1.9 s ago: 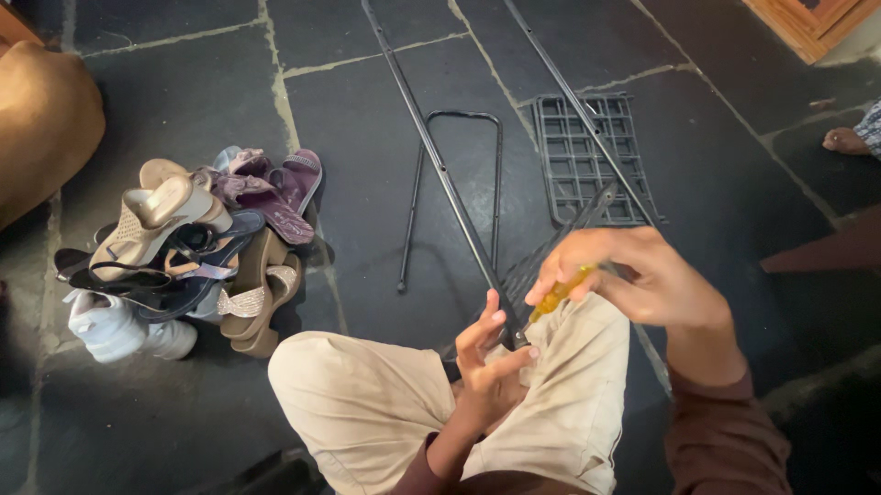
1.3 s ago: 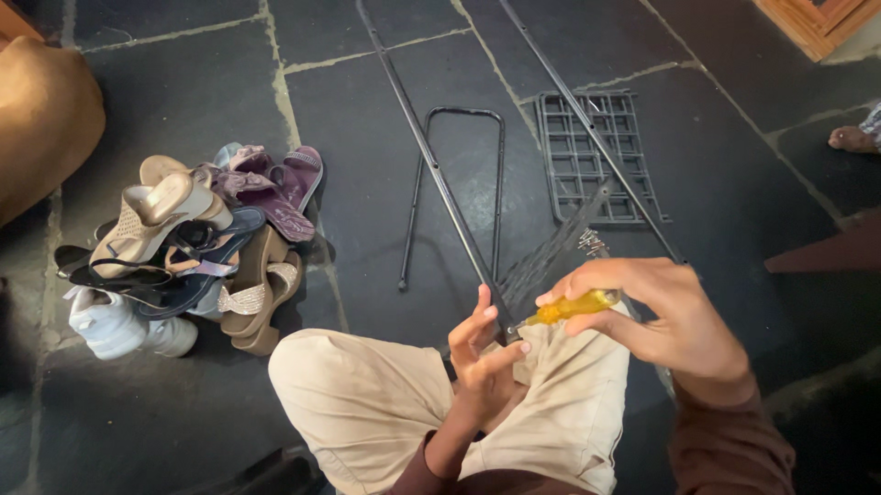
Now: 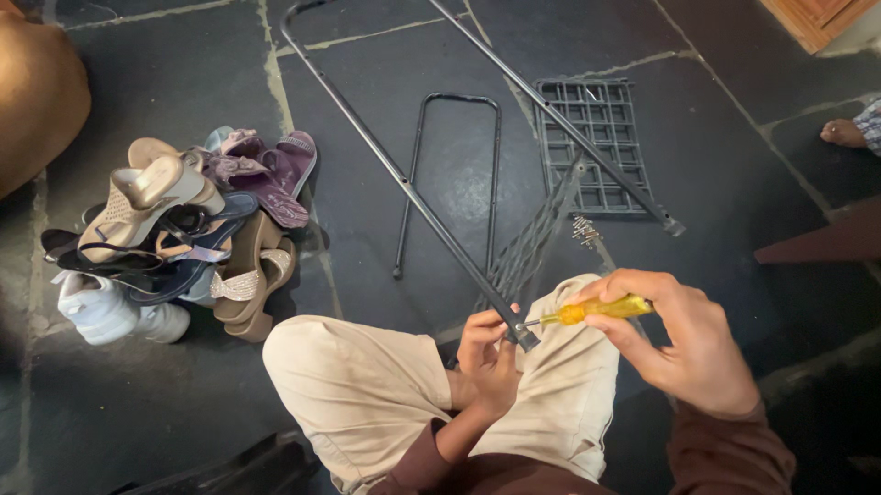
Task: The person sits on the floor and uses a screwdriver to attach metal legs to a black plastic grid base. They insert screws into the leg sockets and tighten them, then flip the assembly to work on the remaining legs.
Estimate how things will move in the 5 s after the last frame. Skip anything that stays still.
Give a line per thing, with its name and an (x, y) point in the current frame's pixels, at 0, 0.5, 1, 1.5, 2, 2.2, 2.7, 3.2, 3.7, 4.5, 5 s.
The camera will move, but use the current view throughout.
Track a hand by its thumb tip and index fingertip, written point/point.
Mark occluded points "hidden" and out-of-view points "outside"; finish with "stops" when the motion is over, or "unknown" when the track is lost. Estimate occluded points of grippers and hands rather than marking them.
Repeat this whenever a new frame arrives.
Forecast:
yellow-handled screwdriver: (589, 311) (595, 308) (590, 317) (578, 320) (565, 324) (572, 304) (575, 328) (581, 320) (582, 328) (580, 322) (574, 325)
black U-shaped metal leg frame: (405, 182) (409, 182) (419, 184) (414, 187) (399, 210) (408, 194) (405, 198) (403, 200) stops
left hand: (515, 329)/(505, 330) (514, 330)/(509, 324) (527, 334)/(513, 332) (524, 336)/(512, 328) (528, 338)/(519, 330) (531, 337)/(523, 330) (531, 335)/(520, 330) (530, 336)/(517, 334) stops
right hand: (594, 321)/(610, 284) (598, 312)/(617, 279) (590, 322)/(603, 289) (578, 330)/(586, 299) (583, 328)/(574, 312) (582, 299)/(575, 284) (613, 331)/(614, 332) (578, 335)/(581, 296) (581, 349)/(580, 319) (576, 338)/(574, 315) (589, 341)/(600, 322)

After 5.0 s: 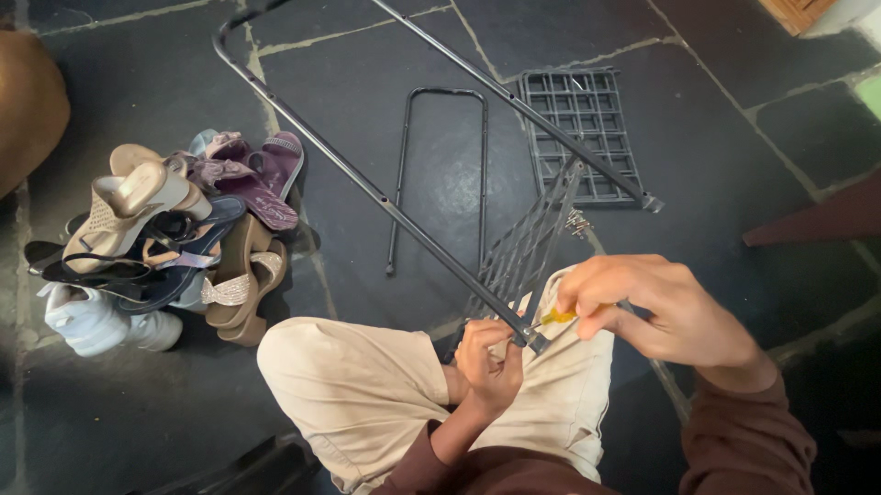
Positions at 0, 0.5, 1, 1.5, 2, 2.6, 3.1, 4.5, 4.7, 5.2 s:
yellow-handled screwdriver: (562, 315) (558, 323) (551, 313) (546, 317) (549, 322) (557, 316) (565, 310) (544, 269) (575, 262) (619, 262)
black plastic grid shelf: (524, 247) (523, 249) (524, 249) (525, 248) (528, 243) (522, 245) (520, 240) (522, 231) (529, 229) (501, 252)
black U-shaped metal leg frame: (384, 201) (385, 201) (384, 197) (411, 176) (415, 171) (404, 189) (395, 195) (424, 172) (444, 143) (498, 107)
black U-shaped metal leg frame: (447, 91) (446, 92) (443, 90) (441, 91) (444, 91) (429, 84) (426, 86) (421, 91) (428, 94) (427, 82)
left hand: (519, 331)/(507, 333) (515, 331)/(505, 331) (512, 330)/(504, 330) (505, 327)/(499, 325) (505, 327)/(499, 325) (513, 335)/(511, 332) (512, 327)/(507, 328) (557, 309)/(536, 285) (537, 298)/(522, 262) (492, 292)/(507, 269)
right hand: (577, 330)/(587, 311) (590, 338)/(570, 313) (588, 294)/(582, 301) (574, 324)/(571, 314) (545, 356)/(547, 330) (579, 321)/(573, 344) (593, 316)/(580, 331) (516, 263)/(527, 243) (544, 256)/(553, 237) (584, 248)/(580, 236)

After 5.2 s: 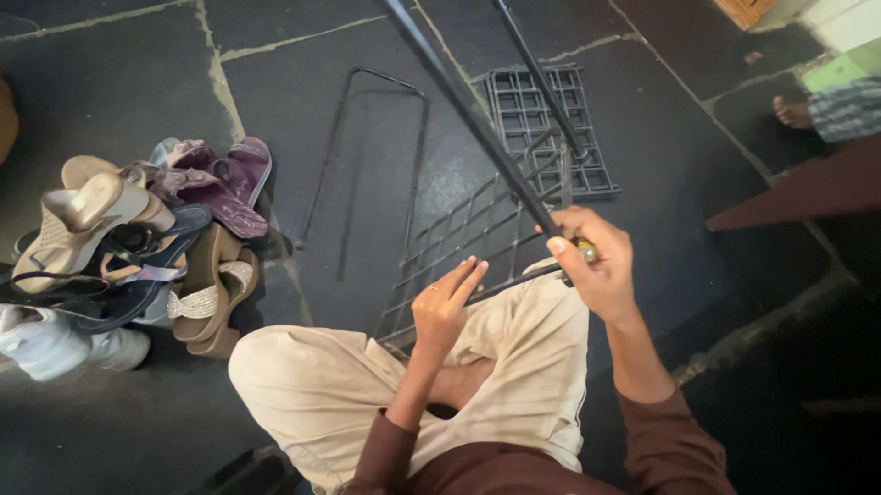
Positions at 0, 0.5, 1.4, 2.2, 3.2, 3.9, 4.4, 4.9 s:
yellow-handled screwdriver: (586, 252) (594, 166) (573, 267) (494, 250) (535, 274) (517, 285) (517, 279) (518, 274)
black plastic grid shelf: (475, 247) (497, 214) (378, 267) (354, 288) (352, 282) (350, 284) stops
black U-shaped metal leg frame: (461, 103) (496, 67) (588, 94) (479, 151) (483, 150) (480, 155) stops
black U-shaped metal leg frame: (390, 80) (384, 70) (270, 39) (286, 42) (299, 29) (296, 34) (288, 36) (281, 36)
left hand: (468, 288)/(481, 264) (487, 236)/(507, 221) (406, 294)/(425, 281) (384, 279)/(388, 271) (471, 279)/(469, 273) (466, 275)/(463, 271) stops
right hand: (552, 239)/(548, 227) (561, 155)/(558, 147) (547, 246)/(549, 234) (476, 234)/(468, 231) (546, 286)/(545, 284) (527, 293)/(521, 277) (530, 286)/(522, 270) (534, 280)/(522, 266)

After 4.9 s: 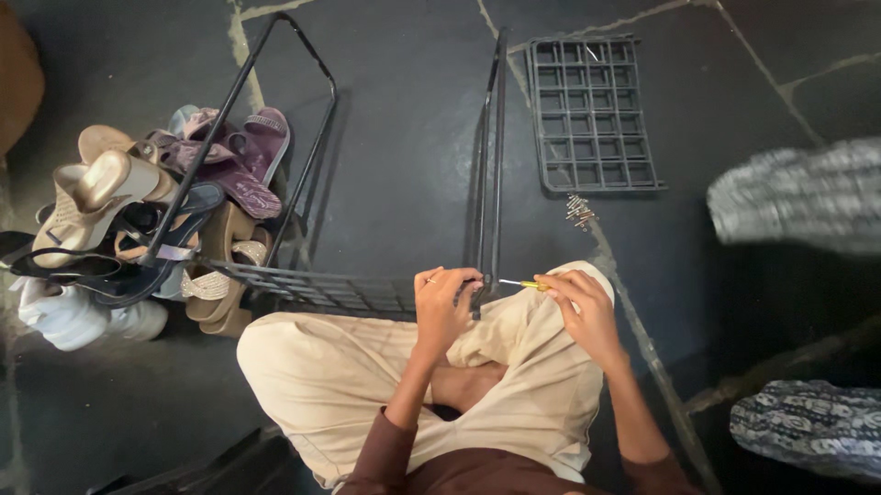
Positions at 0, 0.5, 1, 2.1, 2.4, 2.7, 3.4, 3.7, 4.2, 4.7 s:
yellow-handled screwdriver: (534, 285) (540, 284) (516, 259) (512, 261) (518, 269) (536, 307) (538, 301) (533, 309) stops
black U-shaped metal leg frame: (281, 15) (279, 15) (280, 26) (281, 35) (282, 33) (280, 24) (271, 30) stops
right hand: (552, 293)/(539, 277) (552, 291)/(544, 277) (522, 263)/(514, 257) (519, 265)/(510, 259) (525, 264)/(512, 266) (518, 290)/(514, 293) (509, 291)/(505, 290) (504, 297)/(506, 295) (501, 299)/(506, 287) (501, 299)/(505, 288)

